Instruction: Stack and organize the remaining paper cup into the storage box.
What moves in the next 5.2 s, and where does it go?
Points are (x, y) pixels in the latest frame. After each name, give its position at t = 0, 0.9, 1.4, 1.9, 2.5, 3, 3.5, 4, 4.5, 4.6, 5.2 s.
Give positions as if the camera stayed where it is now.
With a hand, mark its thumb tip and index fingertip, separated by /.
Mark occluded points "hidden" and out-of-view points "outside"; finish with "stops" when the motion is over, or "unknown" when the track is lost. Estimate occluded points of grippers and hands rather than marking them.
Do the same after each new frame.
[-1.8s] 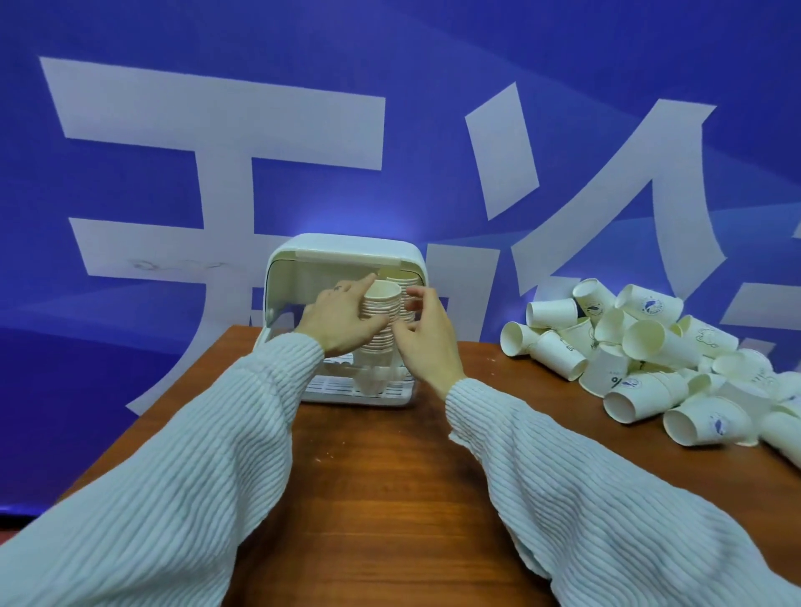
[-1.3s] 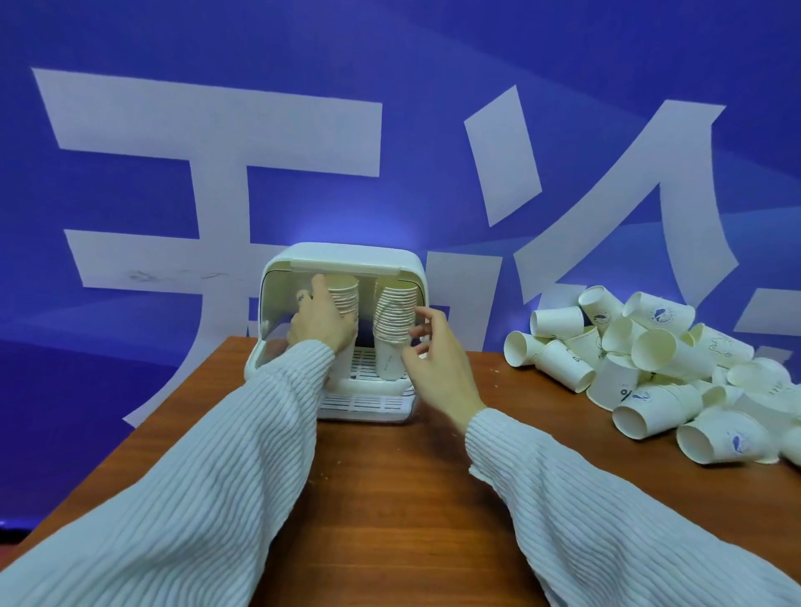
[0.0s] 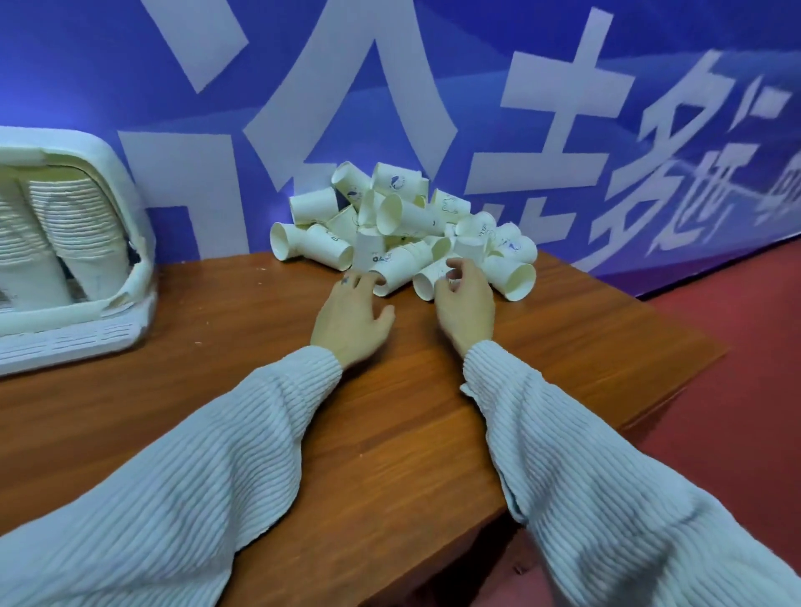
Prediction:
white paper cup: (394, 270) (390, 264) (384, 262) (332, 258) outside outside (87, 281) stops
paper cup with blue logo: (433, 279) (444, 279) (436, 283) (406, 263) (62, 235) (73, 302) hidden hidden hidden hidden hidden
paper cup with blue logo: (421, 254) (421, 254) (421, 254) (421, 254) (421, 254) (421, 254) (421, 254) (421, 254) (421, 254) (403, 265) (338, 281)
paper cup with blue logo: hidden hidden hidden hidden (436, 252) (436, 252) (436, 252) (436, 252) (436, 252) (436, 252) (386, 277)
left hand: (390, 304)/(382, 277) (389, 278)/(362, 250) (390, 286)/(359, 258) (345, 271)/(314, 250) outside outside (127, 280)/(66, 271) (317, 303)/(301, 265) (403, 294)/(379, 247) (399, 295)/(381, 247) (342, 305)/(322, 272)
right hand: (442, 279)/(446, 262) (464, 274)/(472, 254) (459, 281)/(458, 271) (432, 263)/(426, 257) (97, 234)/(95, 233) (82, 278)/(74, 268) (187, 267)/(180, 266) (390, 264)/(400, 249) (422, 268)/(440, 246) (423, 264)/(434, 243) (406, 274)/(399, 276)

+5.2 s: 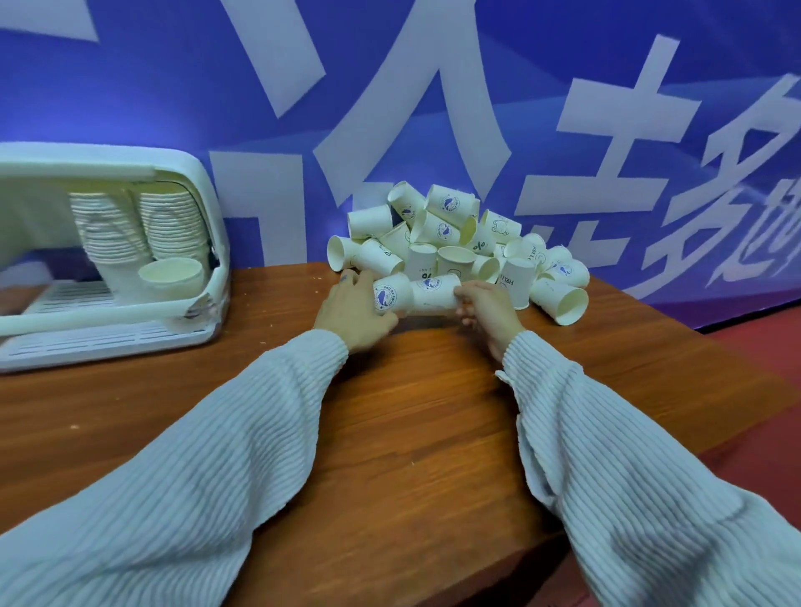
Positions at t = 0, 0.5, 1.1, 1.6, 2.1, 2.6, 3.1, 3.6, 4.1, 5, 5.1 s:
paper cup with blue logo: (390, 294) (183, 232) (41, 243) (156, 220) (165, 247) (172, 270) (172, 270) (172, 270) hidden hidden hidden
paper cup with blue logo: (436, 293) (272, 239) (150, 284) (174, 275) hidden hidden hidden hidden hidden hidden hidden
paper cup with percent sign: (422, 262) (422, 262) (422, 262) (422, 262) (422, 262) (422, 262) (430, 263) (382, 284) (134, 207) (88, 214) (115, 207)
paper cup with hello smiley: (456, 262) (456, 262) (456, 262) (456, 262) (456, 262) (456, 262) (474, 259) (435, 261) (237, 218) (138, 262) (147, 264)
left hand: (394, 317)/(377, 285) (207, 249)/(172, 220) (72, 262)/(2, 214) (173, 238)/(124, 187) (247, 270)/(215, 236) (422, 304)/(412, 267) (439, 276)/(424, 254) (390, 292)/(359, 259) (149, 215)/(106, 205) (118, 225)/outside (136, 221)/(49, 172)
right hand: (457, 292)/(450, 293) (304, 245)/(298, 249) (174, 281)/(158, 292) (212, 255)/(202, 243) (316, 274)/(308, 263) (452, 283)/(456, 255) (475, 272)/(471, 277) (445, 275)/(441, 284) (286, 234)/(279, 239) (177, 285)/(166, 263) (187, 286)/(174, 273)

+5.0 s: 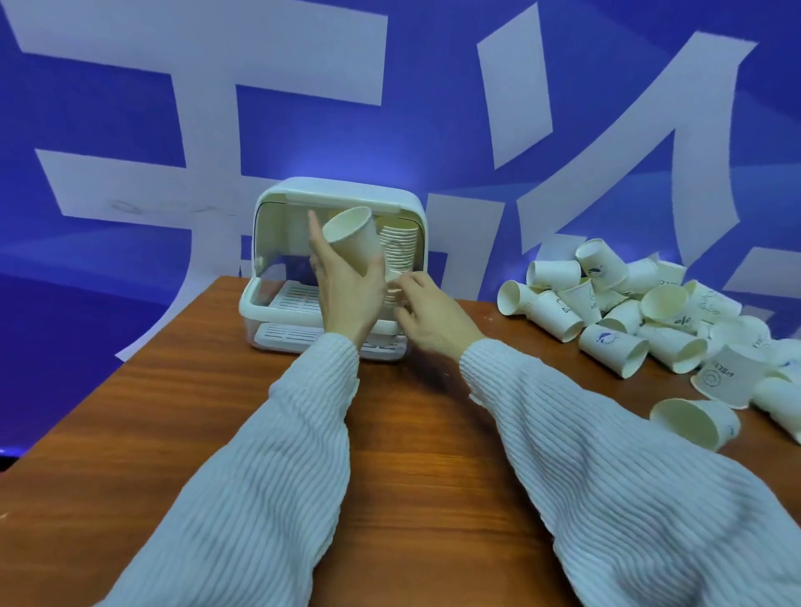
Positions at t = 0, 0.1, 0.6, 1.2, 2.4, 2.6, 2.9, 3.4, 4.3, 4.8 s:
paper cup with percent sign: (354, 240) (371, 237) (399, 286) (387, 282) (387, 282) hidden hidden hidden hidden hidden
paper cup with blue logo: (613, 350) (613, 350) (613, 350) (613, 350) (469, 288) (394, 258) (327, 241) (364, 233) (393, 278) (393, 278)
paper cup with blue logo: (695, 423) (695, 423) (695, 423) hidden (565, 335) (469, 294) (394, 252) (388, 285) hidden hidden
left hand: (379, 254)/(316, 214) (390, 251)/(344, 207) (421, 282)/(385, 273) (605, 405)/(603, 363) (484, 306)/(464, 270) (409, 273)/(388, 231) (343, 253)/(321, 213) (379, 240)/(353, 202) (497, 330)/(489, 300) (527, 317)/(524, 294)
right hand: (397, 308)/(389, 286) (404, 310)/(394, 296) (434, 308)/(436, 281) (718, 413)/(717, 395) (557, 301)/(566, 328) (485, 266)/(486, 289) (438, 230)/(436, 252) (404, 277)/(401, 286) (549, 320)/(557, 303) (549, 321)/(560, 302)

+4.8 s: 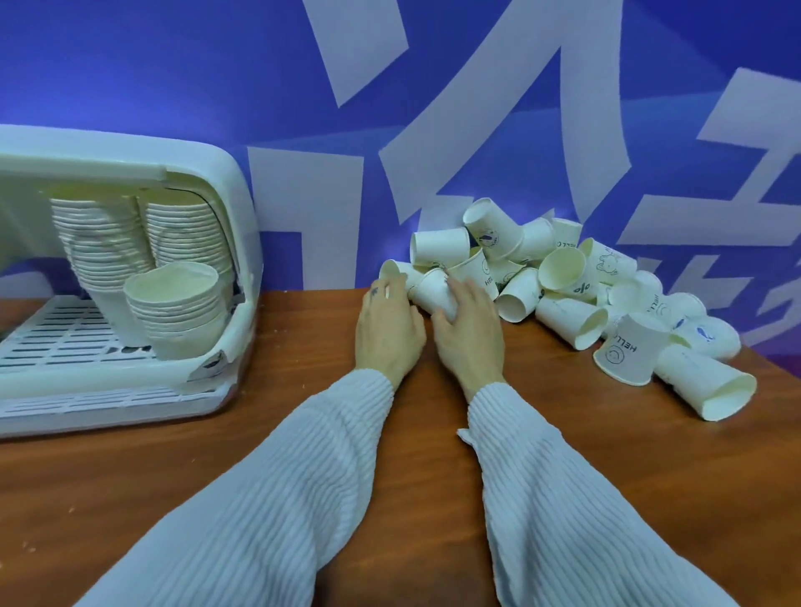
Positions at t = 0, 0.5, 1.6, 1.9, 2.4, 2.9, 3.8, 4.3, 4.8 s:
paper cup with hello smiley: (398, 275) (397, 284) (298, 224) (61, 141) outside (161, 268) (156, 279) stops
white paper cup with black print: (433, 293) (430, 303) (368, 293) (204, 209) (124, 296) hidden hidden hidden hidden
paper cup with blue logo: (439, 247) (439, 247) (439, 247) (439, 247) (439, 247) (439, 247) (369, 324) (337, 376) (292, 370)
white paper cup with black print: (474, 272) (474, 272) (474, 272) (474, 272) (474, 272) (474, 272) (474, 272) (475, 318) (440, 294)
left hand: (408, 309)/(404, 278) (392, 306)/(389, 283) (285, 254)/(279, 249) (16, 180)/(32, 171) outside (127, 285)/(168, 255) (337, 408)/(338, 346) (344, 403)/(320, 332) (319, 378)/(256, 282)
right hand: (437, 308)/(449, 281) (420, 313)/(445, 281) (406, 276)/(390, 292) (256, 221)/(247, 223) (174, 301)/(176, 330) (178, 305)/(185, 297) (386, 320)/(381, 313) (486, 349)/(481, 327) (447, 319)/(443, 311)

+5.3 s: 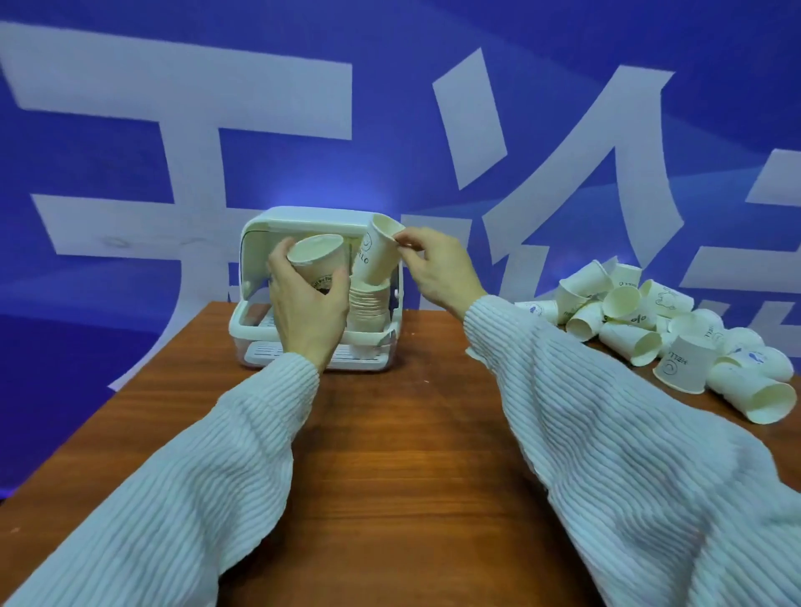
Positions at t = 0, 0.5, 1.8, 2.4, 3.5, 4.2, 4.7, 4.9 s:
paper cup with blue logo: (319, 262) (320, 246) (370, 285) (370, 285) (370, 285) hidden hidden hidden
white paper cup with black print: (377, 248) (364, 284) hidden hidden hidden hidden hidden hidden
paper cup with hello smiley: (686, 363) (686, 363) (686, 363) (706, 358) (536, 320) (308, 234) (311, 240) (351, 236)
white paper cup: (751, 392) (751, 392) (751, 392) (758, 381) (592, 339) (383, 238) (357, 283) (375, 280)
left hand: (342, 269)/(293, 239) (344, 251)/(299, 223) (616, 375)/(597, 342) (709, 380)/(709, 330) (550, 326)/(519, 300) (324, 244)/(293, 226) (328, 263)/(283, 211) (367, 256)/(331, 214)
right hand: (402, 247)/(391, 242) (386, 296)/(362, 279) (646, 368)/(640, 351) (734, 379)/(727, 382) (615, 338)/(607, 339) (411, 242)/(400, 232) (372, 285)/(354, 283) (387, 273)/(375, 261)

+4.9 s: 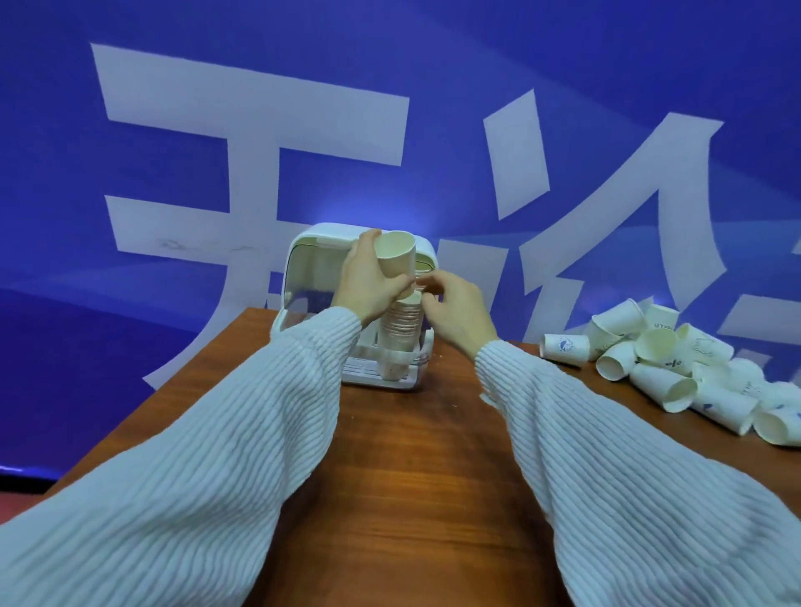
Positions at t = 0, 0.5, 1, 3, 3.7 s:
paper cup with blue logo: (564, 349) (564, 349) (564, 349) (576, 359) (558, 322)
paper cup with hello smiley: (396, 257) (414, 256) (411, 269) hidden hidden
white paper cup: (663, 387) (663, 387) (663, 387) (666, 385) (616, 331)
left hand: (411, 278)/(380, 235) (431, 270)/(397, 231) (427, 287)/(396, 248) (587, 373)/(573, 346) (577, 346)/(555, 308)
right hand: (428, 296)/(416, 282) (461, 313)/(451, 302) (460, 316)/(451, 306) (652, 402)/(646, 392) (632, 360)/(615, 344)

